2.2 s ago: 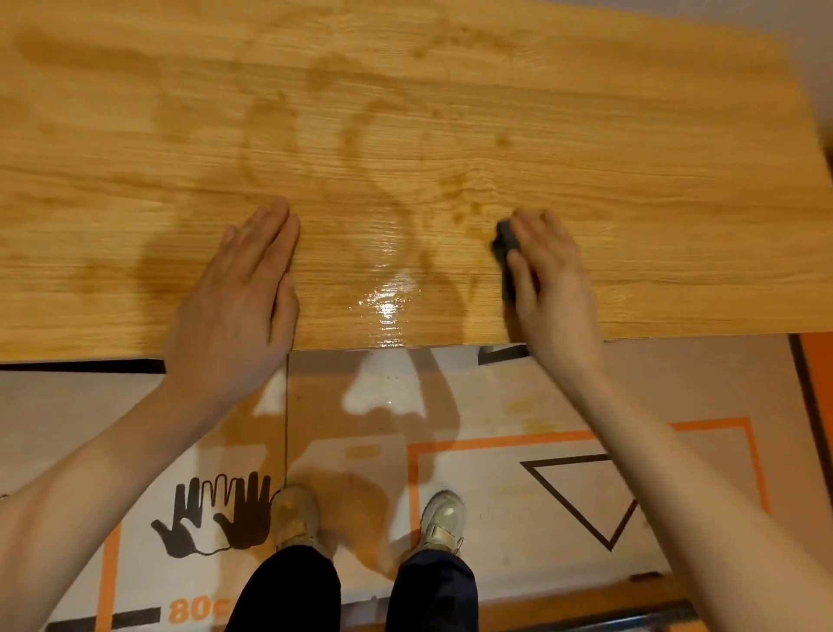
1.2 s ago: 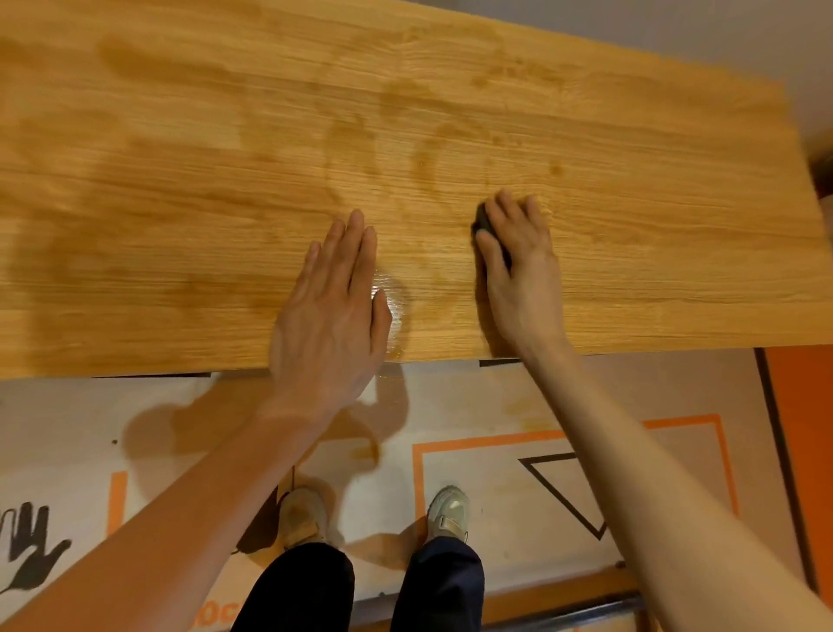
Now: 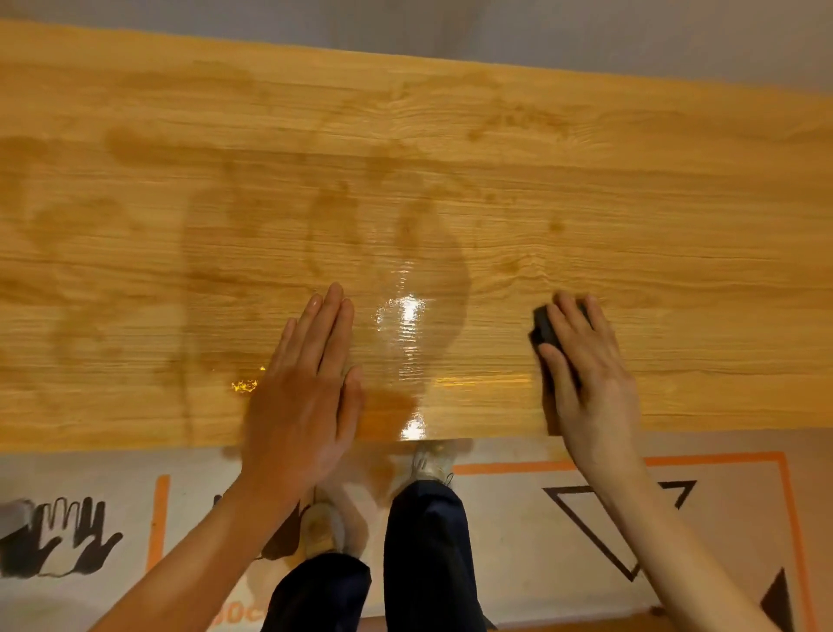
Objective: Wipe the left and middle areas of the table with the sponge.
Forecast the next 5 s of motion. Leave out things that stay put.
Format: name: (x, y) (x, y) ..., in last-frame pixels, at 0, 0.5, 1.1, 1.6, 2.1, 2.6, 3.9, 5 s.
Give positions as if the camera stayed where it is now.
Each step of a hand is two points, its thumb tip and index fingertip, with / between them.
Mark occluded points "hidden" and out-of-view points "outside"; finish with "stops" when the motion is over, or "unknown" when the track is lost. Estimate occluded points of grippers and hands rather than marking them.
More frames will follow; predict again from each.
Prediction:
dark sponge: (553, 336) (542, 306) (570, 290) (408, 253) (548, 203) (538, 196) (395, 213) (572, 175)
left hand: (352, 360)/(341, 301) (346, 361)/(336, 302) (352, 349)/(340, 289) (339, 240)/(327, 188) (338, 237)/(327, 179) (337, 237)/(325, 185) (338, 238)/(332, 186) (343, 149)/(324, 106)
right hand: (545, 346)/(550, 306) (537, 329)/(532, 292) (560, 299)/(559, 266) (400, 277)/(396, 253) (536, 209)/(542, 187) (533, 199)/(541, 175) (385, 225)/(384, 196) (567, 187)/(562, 154)

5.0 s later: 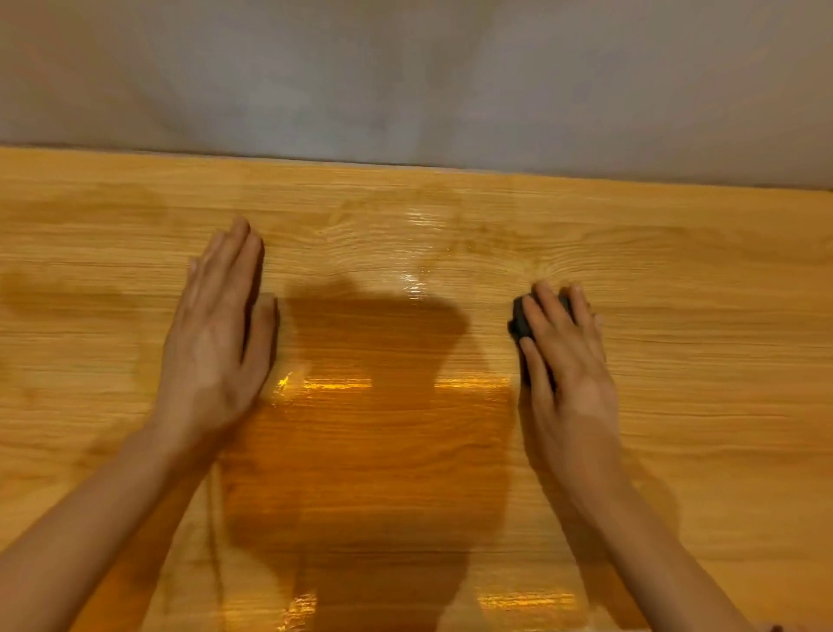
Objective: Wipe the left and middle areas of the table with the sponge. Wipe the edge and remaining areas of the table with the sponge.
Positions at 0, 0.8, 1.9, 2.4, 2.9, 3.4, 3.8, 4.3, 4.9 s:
dark sponge: (539, 323) (516, 232) (413, 304) (364, 264) (552, 169) (513, 169) (483, 169) (411, 163) (320, 154)
left hand: (265, 293)/(249, 235) (266, 275)/(258, 214) (265, 275)/(252, 214) (268, 273)/(251, 212) (268, 271)/(253, 212) (262, 271)/(252, 213) (266, 272)/(242, 206) outside (10, 278)/outside
right hand: (532, 340)/(530, 294) (504, 250)/(505, 211) (397, 343)/(385, 289) (355, 299)/(340, 246) (556, 172)/(553, 152) (322, 125)/(337, 139) (486, 139)/(496, 160) (160, 118)/(199, 138) (304, 132)/(332, 161)

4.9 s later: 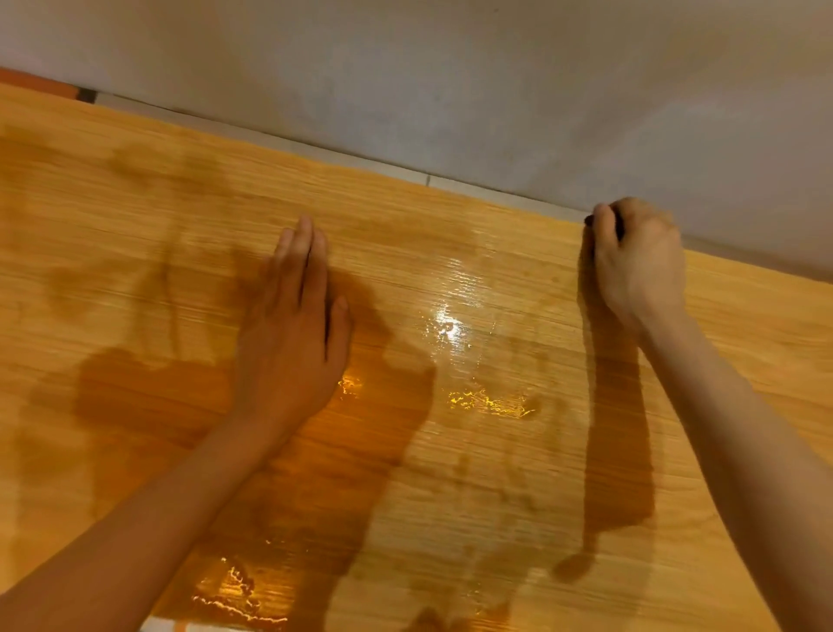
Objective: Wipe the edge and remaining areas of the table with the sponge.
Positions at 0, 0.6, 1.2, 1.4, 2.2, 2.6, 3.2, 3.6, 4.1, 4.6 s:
dark sponge: (609, 223) (413, 279) (501, 203) (473, 327) (566, 307) (595, 252) (409, 299) (599, 357) (609, 422) (417, 388)
left hand: (339, 291)/(313, 228) (337, 292)/(314, 230) (335, 293)/(310, 233) (335, 293)/(309, 233) (333, 292)/(309, 230) (335, 290)/(309, 228) (336, 286)/(311, 226) (334, 288)/(308, 226) (333, 291)/(312, 231) (301, 442)/(300, 373)
right hand: (613, 204)/(609, 228) (396, 305)/(395, 260) (490, 218)/(501, 174) (449, 346)/(459, 298) (549, 321)/(564, 275) (594, 265)/(601, 226) (398, 320)/(386, 271) (579, 368)/(600, 326) (598, 444)/(620, 400) (404, 414)/(411, 364)

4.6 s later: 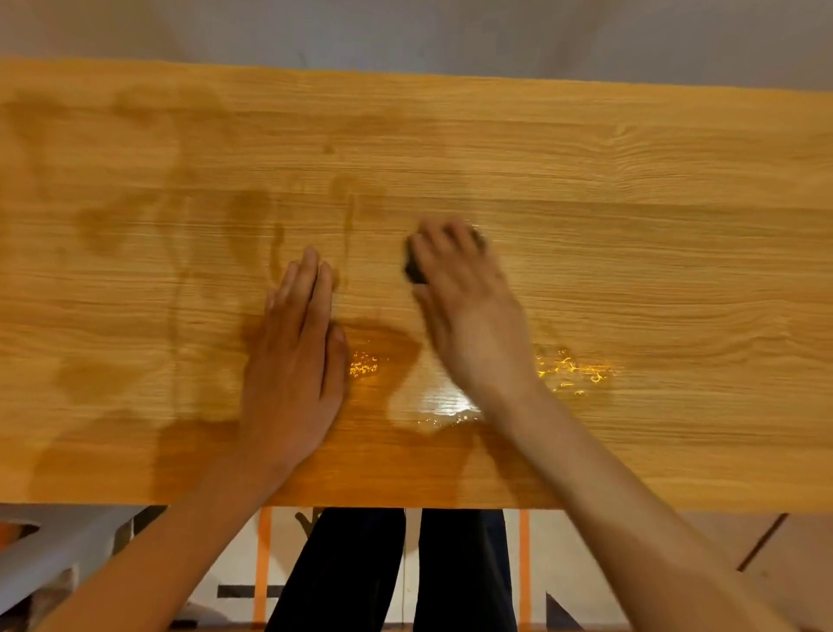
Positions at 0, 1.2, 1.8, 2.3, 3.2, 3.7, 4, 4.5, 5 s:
dark sponge: (436, 258) (556, 445) (531, 352) (475, 330) (393, 392) (382, 409) (585, 377) (618, 429) (501, 423)
left hand: (335, 324)/(322, 261) (337, 321)/(315, 260) (336, 319)/(314, 258) (340, 319)/(313, 260) (315, 378)/(296, 315) stops
right hand: (428, 285)/(425, 235) (548, 462)/(549, 408) (514, 362)/(517, 319) (465, 341)/(464, 301) (390, 420)/(376, 381) (377, 436)/(364, 397) (577, 394)/(595, 350) (610, 444)/(629, 396) (491, 448)/(502, 396)

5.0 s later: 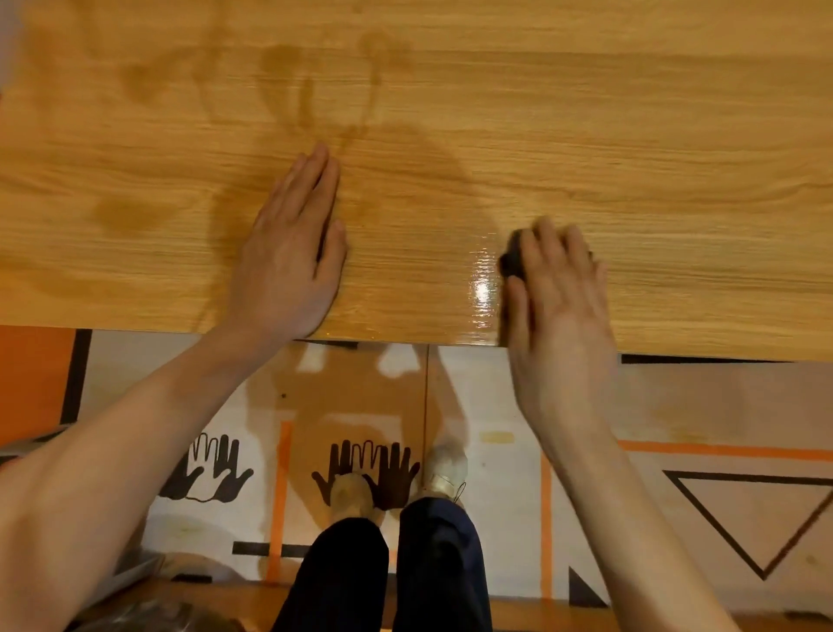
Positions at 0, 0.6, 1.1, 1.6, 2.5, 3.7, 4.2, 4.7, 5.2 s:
dark sponge: (530, 258) (575, 312) (545, 350) (365, 327) (183, 318) (288, 227) (245, 177) (180, 204) (249, 224)
left hand: (339, 211)/(327, 152) (307, 242)/(305, 177) (267, 262)/(272, 197) (267, 257)/(269, 194) (123, 231)/(132, 178) (125, 232)/(130, 177) stops
right hand: (519, 282)/(531, 233) (561, 312)/(572, 271) (540, 368)/(537, 311) (384, 343)/(359, 315) (210, 337)/(172, 304) (274, 233)/(281, 191) (227, 182)/(238, 146) (156, 214)/(167, 175) (237, 245)/(243, 204)

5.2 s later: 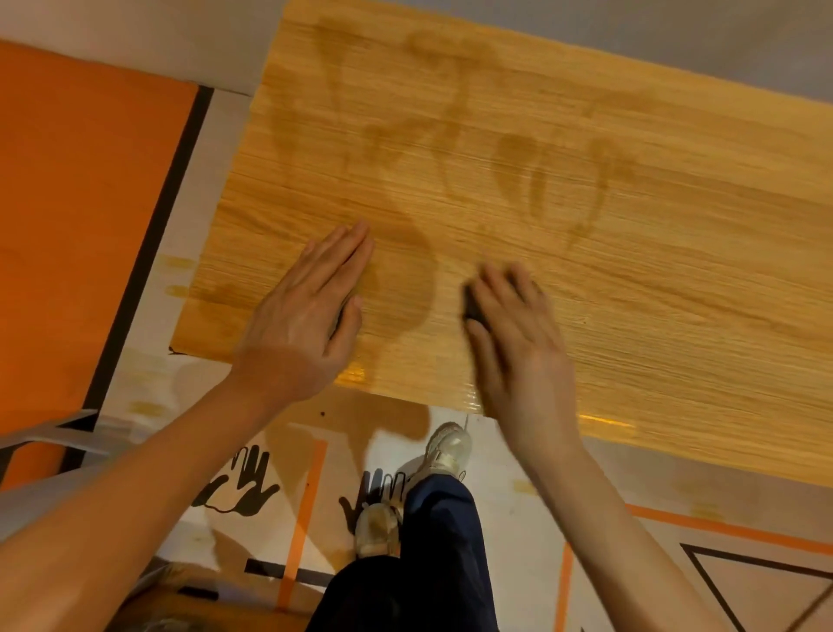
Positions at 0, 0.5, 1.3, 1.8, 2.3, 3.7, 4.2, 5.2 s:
dark sponge: (487, 305) (465, 260) (630, 248) (542, 247) (559, 247) (439, 188) (575, 136) (640, 64)
left hand: (357, 292)/(363, 235) (359, 294)/(362, 238) (381, 169)/(381, 120) (387, 163)/(393, 113) (387, 166)/(390, 114) (384, 160)/(390, 113) (383, 168)/(387, 115) (411, 79)/(408, 38)
right hand: (474, 323)/(480, 282) (454, 283)/(447, 247) (613, 266)/(617, 229) (522, 268)/(517, 228) (543, 268)/(544, 229) (416, 211)/(418, 170) (568, 147)/(577, 116) (620, 77)/(627, 48)

